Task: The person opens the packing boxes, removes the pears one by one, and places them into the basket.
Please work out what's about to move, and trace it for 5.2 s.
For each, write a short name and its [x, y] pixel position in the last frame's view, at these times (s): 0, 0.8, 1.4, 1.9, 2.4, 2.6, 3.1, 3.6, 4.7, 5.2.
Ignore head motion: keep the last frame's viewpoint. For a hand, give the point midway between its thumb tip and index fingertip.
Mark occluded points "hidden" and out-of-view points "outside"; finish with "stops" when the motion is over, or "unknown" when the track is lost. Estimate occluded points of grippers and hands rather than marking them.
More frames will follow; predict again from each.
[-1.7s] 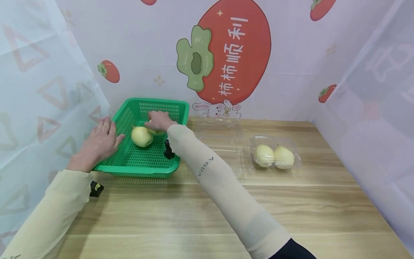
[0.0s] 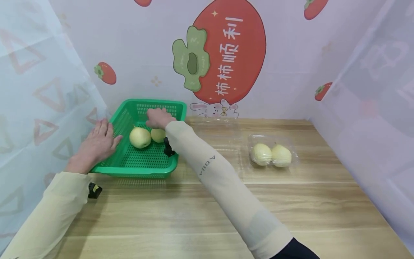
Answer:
left hand: [112, 129] [111, 128] [113, 128] [130, 123] [152, 125] [163, 129] [197, 134] [228, 148] [259, 149] [276, 152]
right hand: [144, 122] [148, 104] [172, 100] [204, 102] [233, 107] [244, 109] [266, 111] [279, 118] [291, 142] [291, 147]

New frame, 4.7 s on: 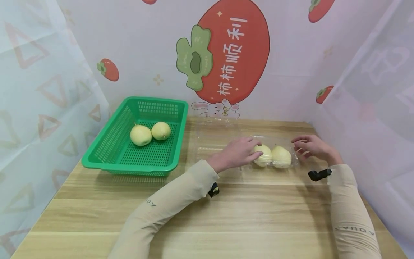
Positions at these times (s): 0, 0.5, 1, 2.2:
left hand: [260, 150] [277, 153] [287, 156] [291, 162]

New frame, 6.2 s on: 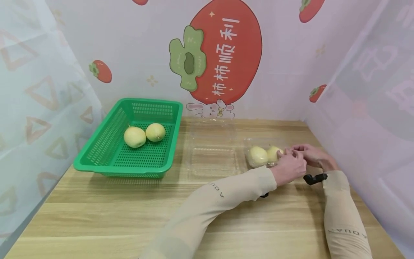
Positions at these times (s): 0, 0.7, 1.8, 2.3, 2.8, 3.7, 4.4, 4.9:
left hand: [296, 159] [297, 164] [299, 149] [296, 150] [292, 154] [279, 134] [252, 112] [247, 111]

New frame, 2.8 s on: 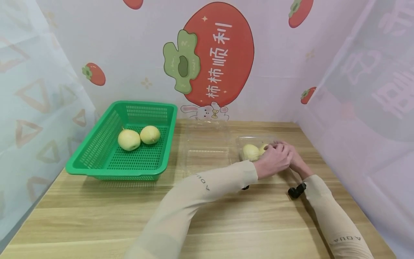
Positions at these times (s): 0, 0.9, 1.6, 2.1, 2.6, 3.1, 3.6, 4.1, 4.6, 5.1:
left hand: [284, 155] [272, 135] [246, 113] [240, 113] [229, 110] [205, 105] [174, 110] [150, 116] [117, 125] [100, 132]

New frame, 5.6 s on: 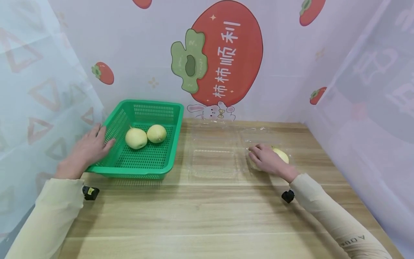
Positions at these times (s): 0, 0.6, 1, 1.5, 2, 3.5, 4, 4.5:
yellow pear: [257, 159] [257, 159] [259, 151] [241, 133] [201, 132] [143, 138] [134, 140] [133, 147]
right hand: [246, 152] [246, 151] [248, 141] [228, 127] [188, 125] [125, 134] [117, 136] [116, 146]

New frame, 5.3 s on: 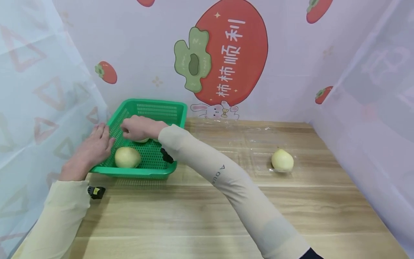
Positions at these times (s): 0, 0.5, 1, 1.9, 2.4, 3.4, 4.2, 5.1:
yellow pear: [282, 160] [282, 160] [282, 160] [282, 160] [282, 160] [281, 161] [281, 160] [275, 146]
right hand: [122, 136] [146, 132] [182, 132] [228, 135] [254, 138] [265, 157] [266, 157] [262, 142]

